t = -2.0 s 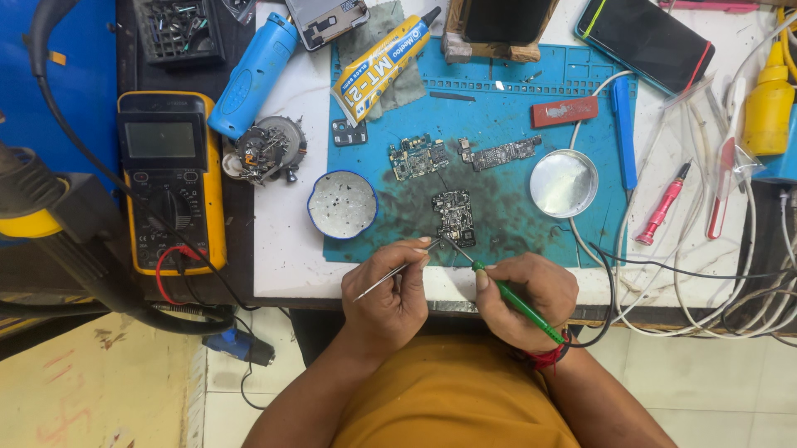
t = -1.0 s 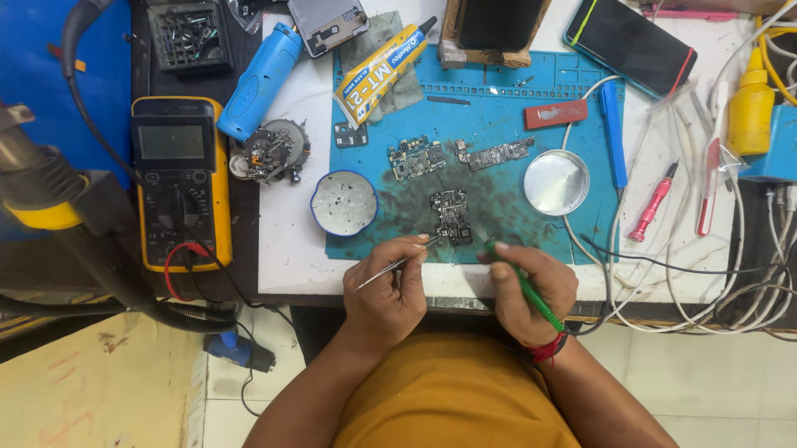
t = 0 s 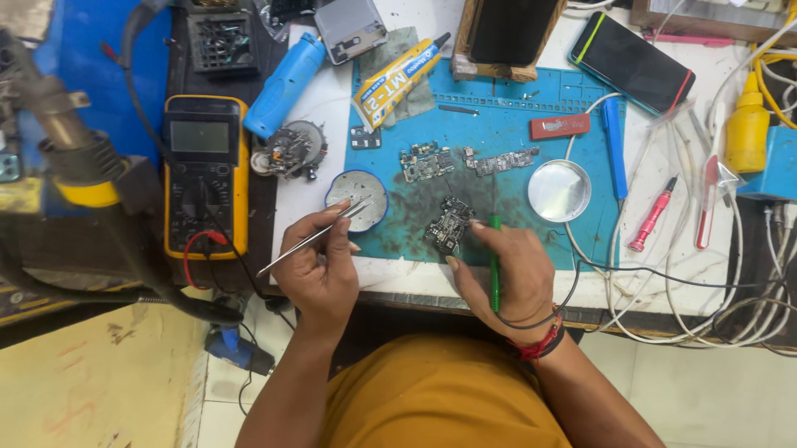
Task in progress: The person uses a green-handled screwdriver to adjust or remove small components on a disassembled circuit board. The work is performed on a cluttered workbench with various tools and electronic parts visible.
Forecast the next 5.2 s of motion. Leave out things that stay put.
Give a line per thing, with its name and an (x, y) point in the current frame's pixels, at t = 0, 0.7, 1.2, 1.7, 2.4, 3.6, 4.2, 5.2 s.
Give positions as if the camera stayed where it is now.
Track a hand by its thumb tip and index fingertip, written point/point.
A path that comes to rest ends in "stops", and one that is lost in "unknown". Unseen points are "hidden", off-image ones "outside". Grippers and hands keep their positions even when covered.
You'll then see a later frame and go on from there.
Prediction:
green-handled screwdriver: (494, 251) (491, 253) (517, 253) (519, 280) (518, 289) (509, 283) stops
metal tweezers: (313, 238) (313, 237) (344, 251) (394, 250) (401, 253) stops
left hand: (346, 224)/(335, 215) (344, 220)/(337, 213) (373, 235)/(370, 228) (423, 235)/(419, 229) (428, 239)/(424, 233) stops
right hand: (455, 260)/(474, 224) (458, 260)/(471, 231) (512, 263)/(534, 222) (494, 261)/(504, 254) (489, 265)/(500, 264) (483, 261)/(495, 260) stops

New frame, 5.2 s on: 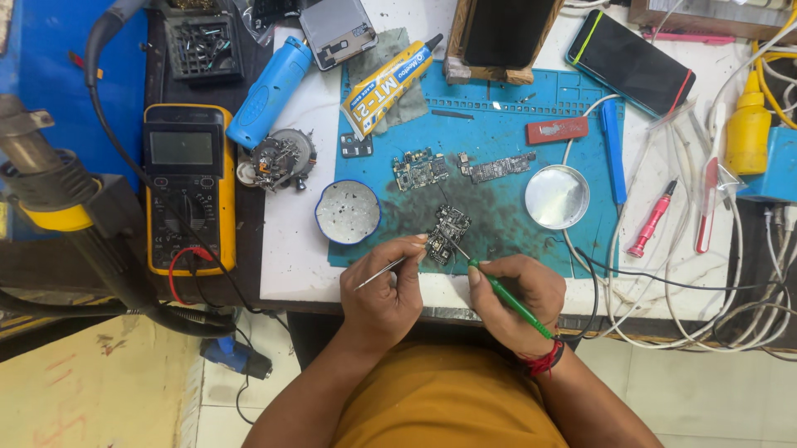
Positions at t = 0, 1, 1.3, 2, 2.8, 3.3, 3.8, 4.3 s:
green-handled screwdriver: (503, 292) (504, 290) (503, 294) (504, 294) (504, 290) (505, 290) (504, 291) (493, 253)
right hand: (477, 271)/(486, 268) (477, 267)/(488, 264) (475, 271)/(487, 271) (476, 271)/(486, 270) (477, 265)/(487, 267) (478, 266)/(489, 266) (478, 267)/(488, 266) (452, 267)/(474, 230)

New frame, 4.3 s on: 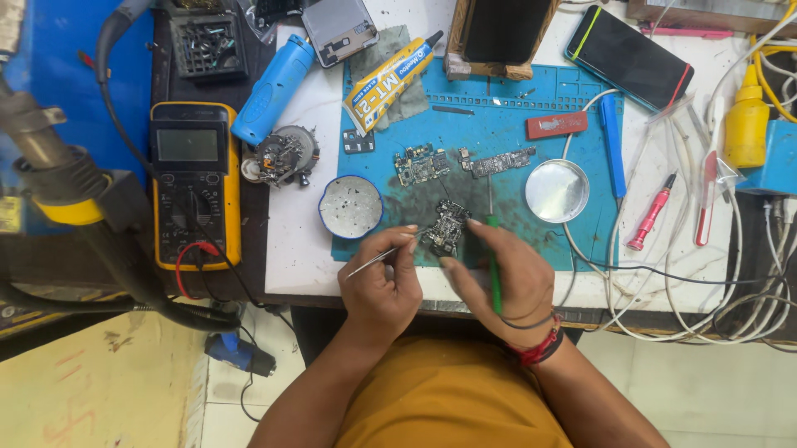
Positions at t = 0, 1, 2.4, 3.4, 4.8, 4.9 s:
green-handled screwdriver: (494, 251) (493, 242) (517, 295) stops
metal tweezers: (384, 255) (391, 257) (401, 262) stops
left hand: (412, 241)/(403, 235) (417, 245)/(406, 238) (425, 249)/(419, 248) stops
right hand: (454, 266)/(475, 229) (467, 256)/(472, 218) (487, 273)/(501, 274) stops

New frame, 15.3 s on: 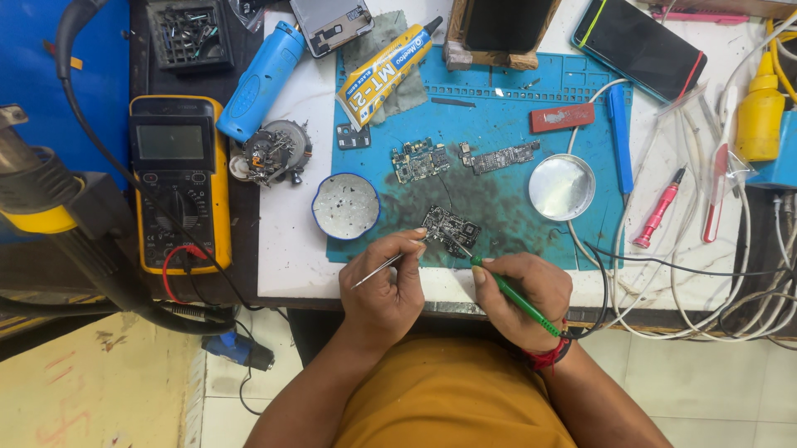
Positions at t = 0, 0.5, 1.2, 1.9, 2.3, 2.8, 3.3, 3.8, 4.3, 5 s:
green-handled screwdriver: (508, 291) (507, 289) (516, 279) (498, 231) (505, 252) (525, 292) stops
metal tweezers: (392, 259) (393, 260) (380, 262) (379, 255) (376, 253) (393, 259) stops
small black circuit board: (451, 229) (451, 229) (451, 229) (447, 217) stops
right hand: (478, 269)/(491, 266) (479, 266)/(492, 263) (483, 261)/(491, 243) (477, 228)/(481, 199) (487, 245)/(490, 211) (495, 268)/(506, 261) (486, 269)/(497, 266) stops

